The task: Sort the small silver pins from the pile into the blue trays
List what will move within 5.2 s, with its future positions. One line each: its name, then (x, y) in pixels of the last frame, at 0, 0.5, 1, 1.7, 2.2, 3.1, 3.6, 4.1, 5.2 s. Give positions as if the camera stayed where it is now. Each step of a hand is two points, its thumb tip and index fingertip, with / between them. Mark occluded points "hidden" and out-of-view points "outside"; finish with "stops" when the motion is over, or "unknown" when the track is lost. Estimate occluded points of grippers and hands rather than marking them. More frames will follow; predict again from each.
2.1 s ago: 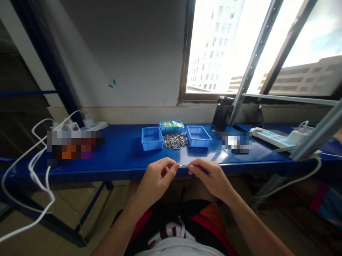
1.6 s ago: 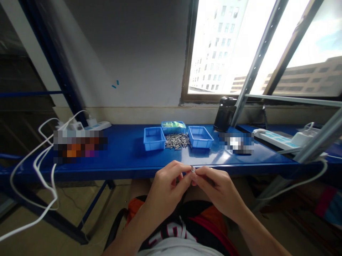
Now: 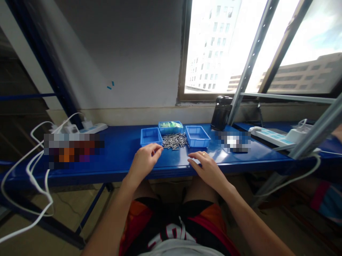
small silver pin: (162, 146) hidden hidden (176, 118) (178, 139) (173, 151) stops
left hand: (162, 149)/(163, 152) (148, 136)/(146, 134) (145, 140)/(144, 134) (167, 159)/(169, 158) (170, 156)/(174, 156) (171, 153)/(173, 151) stops
right hand: (191, 160)/(188, 158) (191, 157)/(189, 157) (152, 134)/(152, 140) (178, 122)/(176, 122) (180, 139)/(178, 139) (175, 152)/(174, 154) (174, 154)/(174, 155) (175, 152)/(176, 155) (174, 154)/(173, 157)

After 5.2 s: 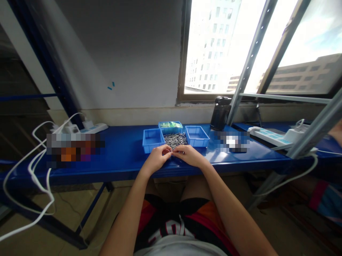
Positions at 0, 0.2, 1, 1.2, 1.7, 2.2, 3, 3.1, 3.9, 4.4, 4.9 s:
left hand: (172, 153)/(173, 153) (171, 153)/(171, 153) (172, 151)/(172, 153) (171, 151)/(171, 152) (173, 152)/(174, 147) (174, 155)/(177, 147) (174, 156)/(175, 156) (173, 154)/(174, 154) (172, 155)/(173, 157) (171, 155)/(173, 157) (172, 151)/(172, 150)

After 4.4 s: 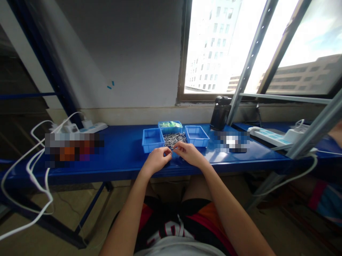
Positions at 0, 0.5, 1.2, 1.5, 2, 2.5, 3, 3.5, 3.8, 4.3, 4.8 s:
left hand: (171, 155)/(172, 156) (171, 150)/(172, 150) (172, 152)/(173, 150) (171, 153)/(173, 153) (169, 148)/(168, 149) (159, 138)/(155, 138) (172, 150)/(170, 150) (172, 151)/(170, 152) (173, 151)/(171, 151) (172, 150)/(171, 152) (172, 154)/(172, 153)

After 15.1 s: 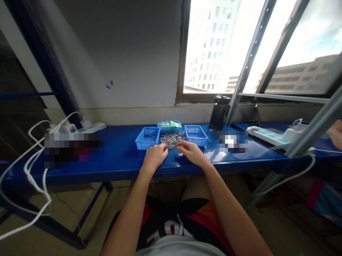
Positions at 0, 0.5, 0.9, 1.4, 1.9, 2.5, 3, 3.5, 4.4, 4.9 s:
left hand: (167, 150)/(166, 151) (169, 150)/(169, 151) (169, 150)/(171, 150) (170, 151)/(171, 151) (170, 151)/(171, 151) (170, 151)/(171, 151) (172, 152)/(173, 153) (172, 151)/(174, 151) (175, 154)/(177, 148) (173, 152)/(174, 152)

